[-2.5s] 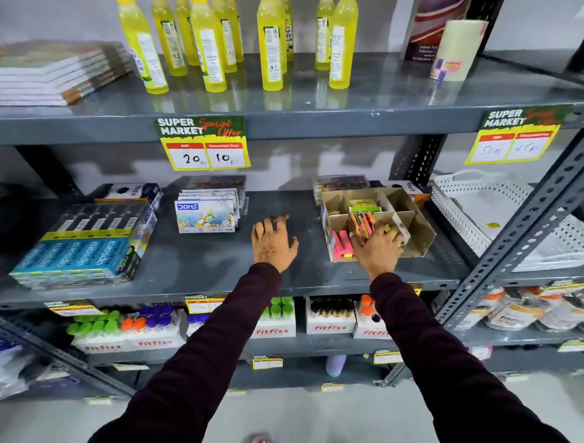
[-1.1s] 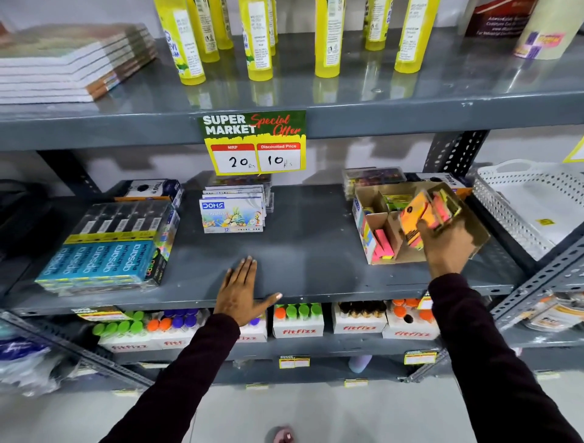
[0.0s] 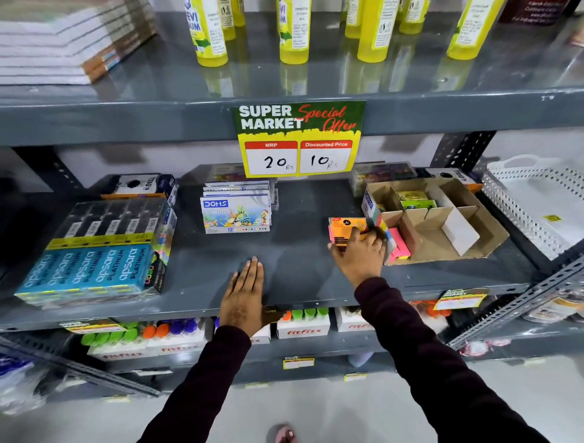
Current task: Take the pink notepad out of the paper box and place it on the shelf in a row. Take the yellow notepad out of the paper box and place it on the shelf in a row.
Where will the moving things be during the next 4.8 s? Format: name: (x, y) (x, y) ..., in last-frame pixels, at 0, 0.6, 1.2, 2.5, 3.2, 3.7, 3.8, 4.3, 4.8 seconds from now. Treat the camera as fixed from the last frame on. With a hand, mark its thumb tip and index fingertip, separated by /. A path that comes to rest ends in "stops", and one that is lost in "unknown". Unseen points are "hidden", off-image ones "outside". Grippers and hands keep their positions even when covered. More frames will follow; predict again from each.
orange notepad: (347, 230) (296, 225) (300, 228) (300, 228) (300, 228) (300, 228) (300, 228) (300, 228) hidden
pink notepad: hidden (350, 242) (329, 229) (293, 269) (293, 269) hidden hidden hidden hidden
pink notepad: hidden hidden hidden (340, 252) (339, 238) (283, 260) (283, 263) (293, 268) (293, 268)
orange notepad: hidden hidden hidden hidden hidden (354, 244) (354, 244) (347, 239) (295, 226)
left hand: (284, 305)/(256, 272) (284, 313)/(257, 271) (287, 313)/(256, 271) (286, 307)/(256, 271) (287, 306)/(256, 272) (285, 321)/(256, 271) (285, 321)/(255, 272) (286, 315)/(255, 274) (286, 310)/(256, 272)
right hand: (333, 245)/(360, 233) (284, 241)/(306, 232) (320, 254)/(335, 239) (334, 229)/(352, 215) (331, 251)/(354, 235) (280, 274)/(295, 249) (276, 277)/(294, 252) (332, 255)/(359, 234) (289, 238)/(311, 219)

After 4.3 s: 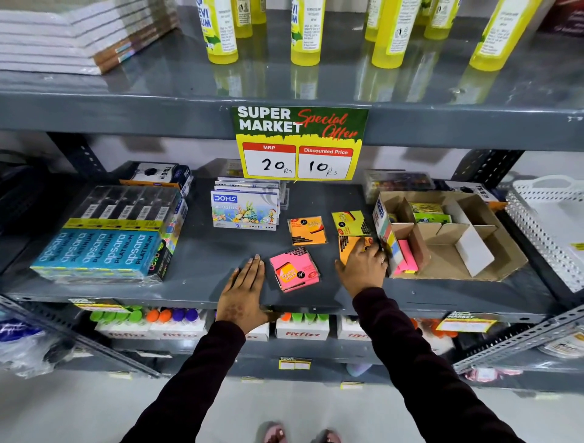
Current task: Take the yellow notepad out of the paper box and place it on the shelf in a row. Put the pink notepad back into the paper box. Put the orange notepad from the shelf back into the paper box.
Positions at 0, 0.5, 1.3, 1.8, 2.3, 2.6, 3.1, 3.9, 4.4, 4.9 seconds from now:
pink notepad: (295, 269) (295, 269) (295, 269) (295, 269) (295, 269) (295, 269) (295, 269) (293, 267) (424, 237) (439, 253)
orange notepad: (352, 247) (301, 228) (308, 229) stops
yellow notepad: hidden (361, 253) (345, 239) (347, 219) (350, 221) (441, 235) (435, 255) (437, 259) hidden hidden
left hand: (282, 316)/(257, 272) (283, 311)/(258, 270) (284, 310)/(256, 270) (283, 311)/(259, 270) (286, 308)/(258, 268) (283, 313)/(259, 268) (283, 314)/(258, 267) (262, 314)/(256, 266) (286, 315)/(259, 264) (287, 311)/(259, 266)
right hand: (336, 261)/(366, 242) (294, 239)/(318, 222) (332, 250)/(364, 231) (333, 232)/(358, 218) (345, 234)/(376, 217) (421, 245)/(471, 236) (432, 258)/(443, 252) (284, 286)/(313, 257) (404, 249)/(441, 238) (438, 256)/(441, 256)

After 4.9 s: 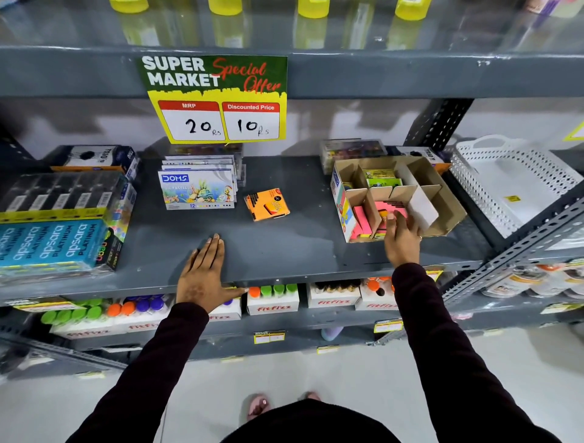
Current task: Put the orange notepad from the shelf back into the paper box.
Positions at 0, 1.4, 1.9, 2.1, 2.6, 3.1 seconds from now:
orange notepad: (266, 204) (278, 222) (290, 209) (365, 187) (393, 210) (390, 212)
left hand: (250, 286)/(219, 245) (243, 284)/(219, 245) (237, 290)/(218, 245) (242, 286)/(218, 245) (249, 288)/(219, 245) (250, 290)/(219, 240)
right hand: (390, 218)/(394, 218) (270, 241)/(298, 221) (283, 230)/(312, 209) (346, 203)/(388, 190) (384, 218)/(403, 214) (402, 210)/(410, 211)

